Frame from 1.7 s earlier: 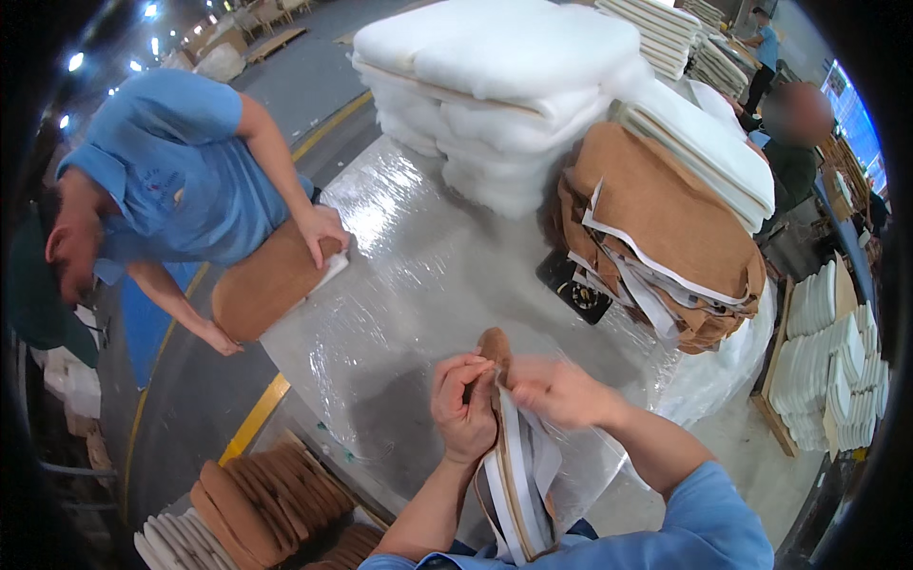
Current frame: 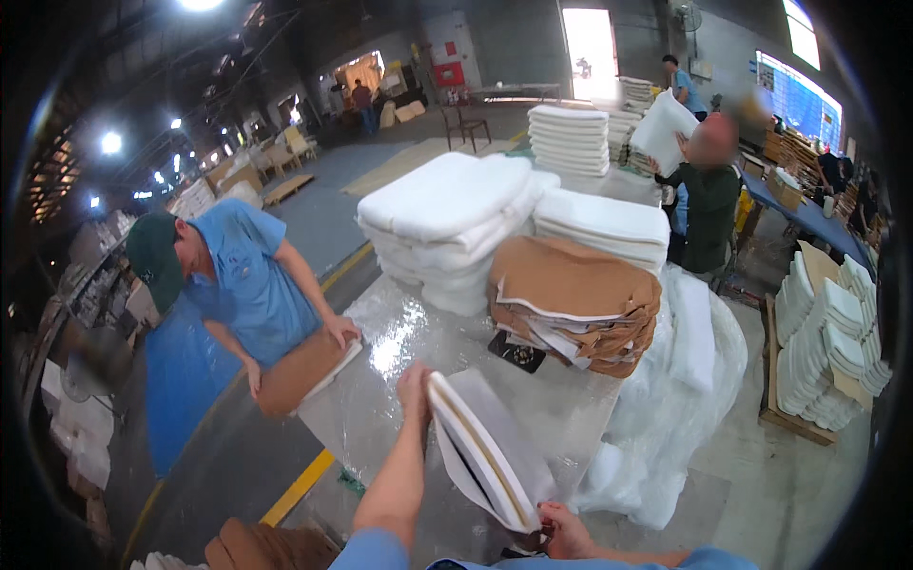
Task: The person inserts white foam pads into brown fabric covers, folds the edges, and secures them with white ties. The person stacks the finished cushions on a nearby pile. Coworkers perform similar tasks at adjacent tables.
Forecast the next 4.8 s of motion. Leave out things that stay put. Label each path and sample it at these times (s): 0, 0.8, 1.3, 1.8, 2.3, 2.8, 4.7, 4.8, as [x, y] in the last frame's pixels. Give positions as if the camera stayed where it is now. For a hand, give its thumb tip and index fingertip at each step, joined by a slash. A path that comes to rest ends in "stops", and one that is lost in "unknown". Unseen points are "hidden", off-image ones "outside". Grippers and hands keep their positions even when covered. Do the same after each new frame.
brown covered foam cushion: [485, 453] [464, 454] [465, 431] [469, 437] [468, 434] [469, 435] [477, 403] [476, 402]
left hand: [419, 359]/[428, 366] [438, 391]/[434, 377] [391, 376]/[426, 369] [424, 339]/[434, 329] [416, 353]/[431, 355] [440, 376]/[440, 370] [446, 332]/[457, 326] [447, 331]/[458, 325]
right hand: [542, 510]/[541, 506] [434, 380]/[425, 372] [455, 312]/[436, 330] [446, 331]/[433, 331] [449, 344]/[433, 345] [444, 369]/[441, 363] [467, 327]/[457, 319] [469, 329]/[458, 320]

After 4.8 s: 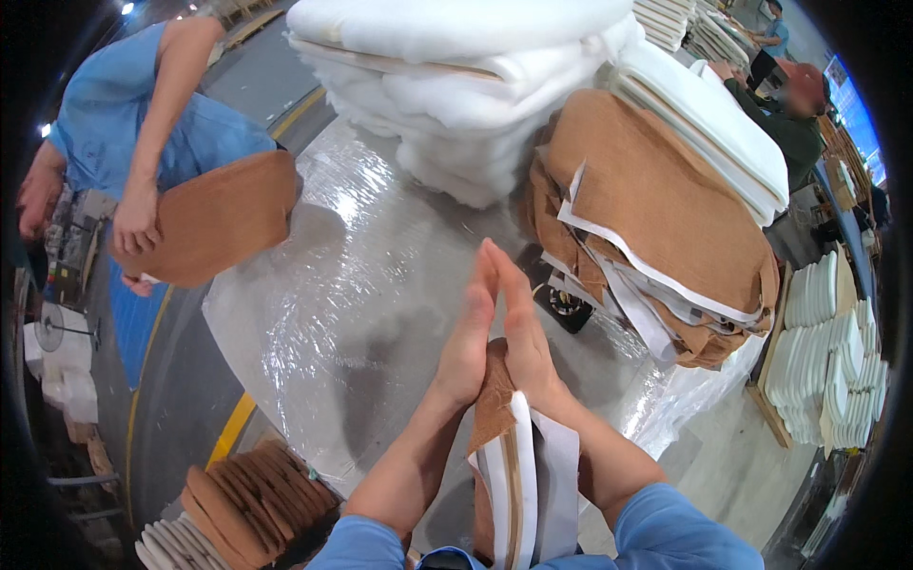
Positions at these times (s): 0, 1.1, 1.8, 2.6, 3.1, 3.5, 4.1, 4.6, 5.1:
brown covered foam cushion: [514, 456] [525, 467] [539, 491] [542, 457] [554, 469] [546, 487] [536, 493] [530, 446] [593, 474]
left hand: [472, 288]/[487, 250] [499, 415]/[501, 400] [611, 301]/[646, 331] [498, 285]/[507, 255] [525, 407]/[514, 360] [512, 393]/[509, 385] [611, 415]/[613, 378] [487, 380]/[511, 368] [474, 519]/[479, 498]
right hand: [526, 305]/[493, 249] [512, 394]/[513, 385] [517, 408]/[513, 403] [561, 298]/[520, 257] [557, 396]/[548, 348] [529, 385]/[521, 372] [516, 404]/[510, 388] [564, 278]/[518, 280] [696, 358]/[666, 349]

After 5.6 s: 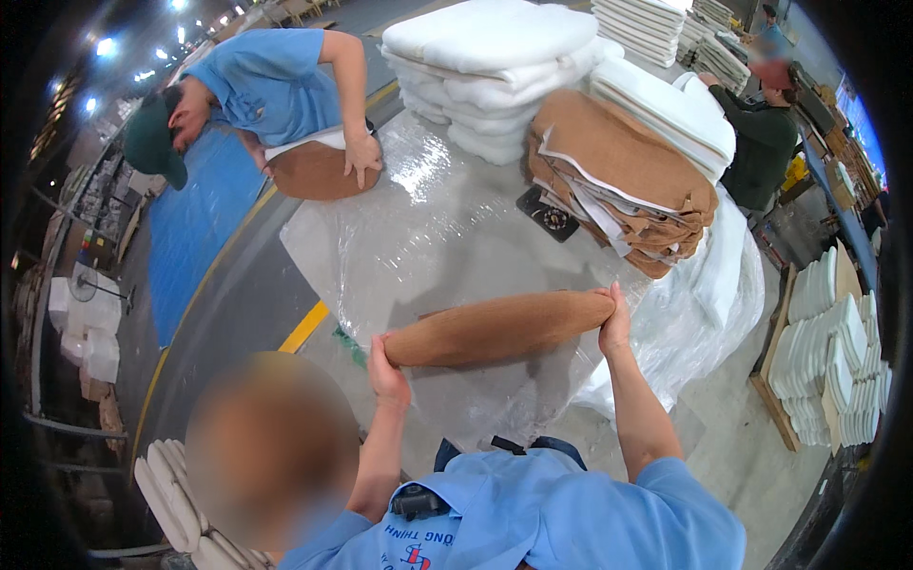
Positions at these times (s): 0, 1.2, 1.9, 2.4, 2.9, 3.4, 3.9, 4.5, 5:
brown covered foam cushion: [499, 329] [520, 402] [526, 376] [509, 370] [484, 335] [483, 336] [485, 357] [481, 355] [481, 384]
left hand: [372, 338]/[396, 329] [512, 362]/[493, 362] [491, 350]/[480, 351] [397, 394]/[419, 399] [353, 366]/[381, 351] [357, 370]/[363, 350] [357, 388]/[380, 366] [374, 401]/[366, 362] [376, 391]/[394, 394]
right hand: [620, 280]/[590, 292] [566, 329]/[565, 329] [556, 329]/[554, 333] [627, 328]/[586, 347] [612, 275]/[580, 282] [600, 252]/[575, 254] [607, 277]/[587, 270] [610, 293]/[592, 273] [569, 312]/[570, 322]

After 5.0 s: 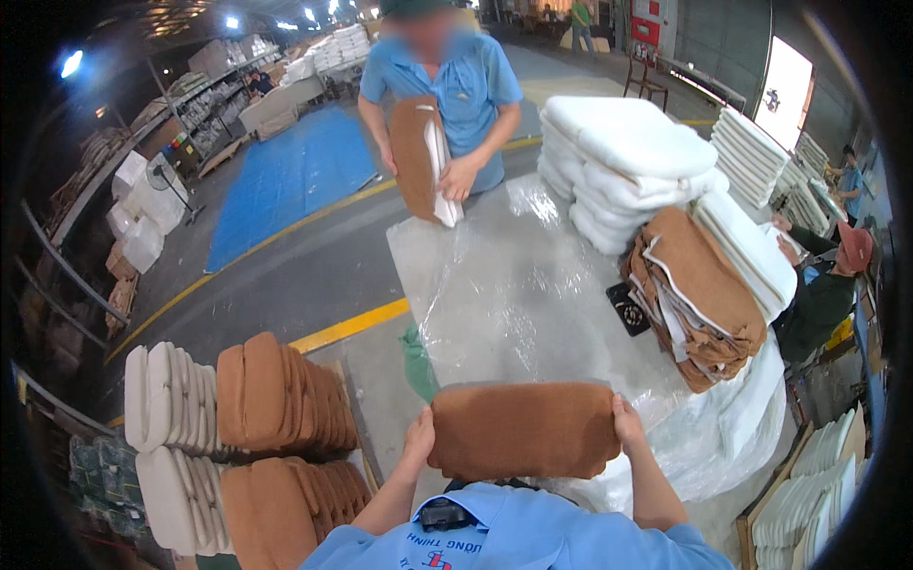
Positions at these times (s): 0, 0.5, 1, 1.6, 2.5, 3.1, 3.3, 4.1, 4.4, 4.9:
brown covered foam cushion: [524, 429] [533, 416] [529, 420] [517, 430] [230, 549] [268, 524] stops
left hand: [427, 400]/[436, 412] [398, 405]/[437, 404] [413, 409]/[449, 410] [399, 465]/[425, 449] [262, 569]/[264, 560] [274, 543]/[276, 540] [276, 525]/[257, 520] [470, 456]/[458, 430] [485, 418]/[471, 395] [544, 384]/[522, 370]
right hand: [617, 394]/[612, 405] [665, 390]/[635, 399] [652, 386]/[622, 394] [603, 411]/[608, 362] [350, 451]/[349, 443] [475, 514]/[477, 515] [513, 529]/[511, 531] [710, 434]/[708, 434] [770, 351]/[767, 353] [783, 291]/[782, 301]

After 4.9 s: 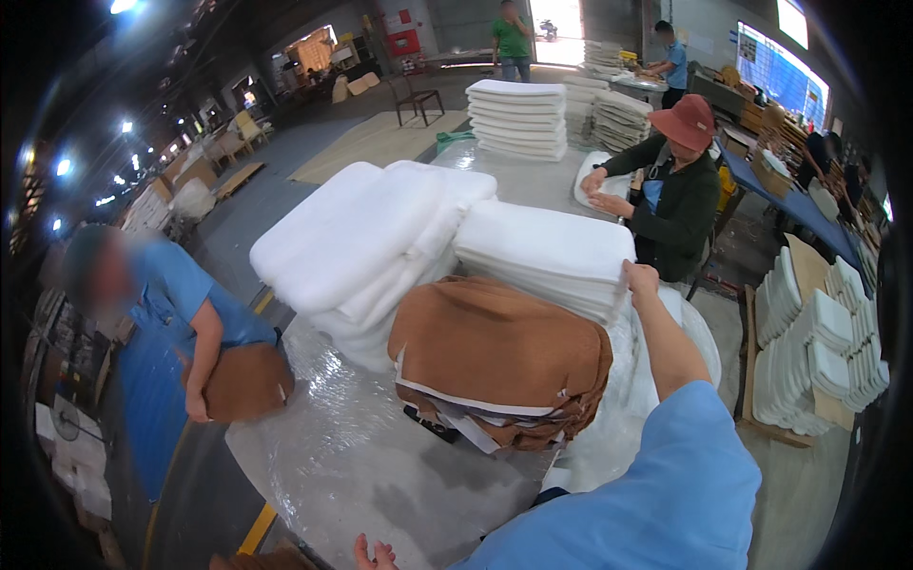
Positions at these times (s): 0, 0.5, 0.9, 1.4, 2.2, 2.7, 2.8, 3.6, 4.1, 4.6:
white foam pad: [546, 239] [556, 241] [526, 388] outside outside outside outside outside outside outside
left hand: [381, 545]/[362, 536] [389, 534]/[373, 522] [336, 508]/[336, 486] outside outside outside outside outside/[382, 568] outside outside
right hand: [620, 259]/[625, 267] [616, 249]/[619, 238] [662, 412]/[661, 372] [505, 568]/[501, 541] [523, 506]/[512, 518] [497, 505]/[496, 516] [495, 508]/[493, 517] [484, 540]/[479, 534] [394, 501]/[406, 494] [462, 300]/[466, 294]

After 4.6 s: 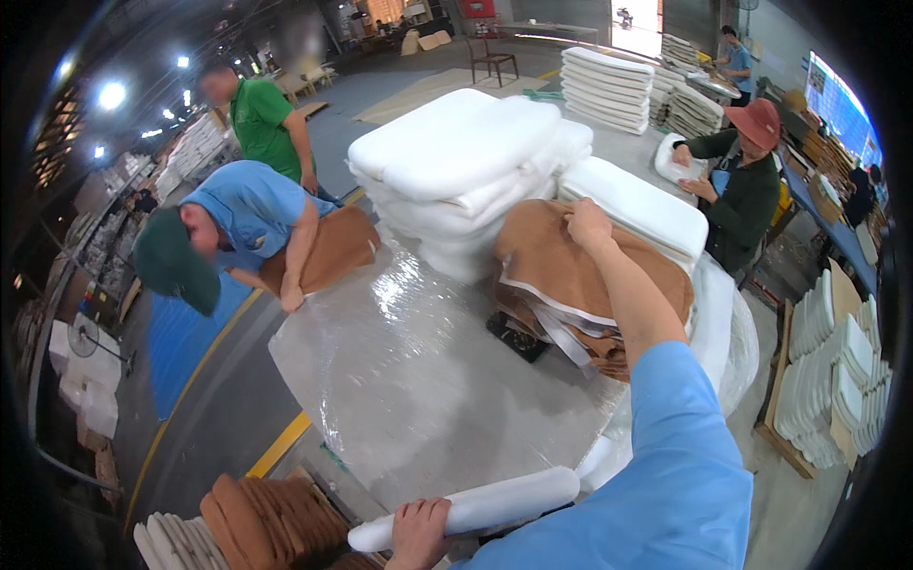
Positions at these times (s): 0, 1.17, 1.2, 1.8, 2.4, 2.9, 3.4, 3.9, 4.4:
white foam pad: [468, 509] [449, 537] [450, 542] outside stops
brown fabric cover: [585, 268] [388, 452] [392, 463] [406, 470] [410, 377] [438, 417] [456, 451] [482, 519] [463, 546]
left hand: [443, 525]/[446, 501] [446, 543]/[451, 517] [438, 536]/[445, 511] [348, 483]/[361, 450] [323, 434]/[322, 432] [357, 510]/[378, 459] [319, 552]/[355, 519] [370, 544]/[397, 541] [377, 528]/[396, 530]
right hand: [574, 215]/[575, 212] [366, 432]/[348, 394] [363, 458]/[338, 421] [505, 439]/[478, 382] [473, 388]/[470, 340] [469, 406]/[474, 364] [517, 413]/[514, 376] [445, 526]/[430, 501] outside

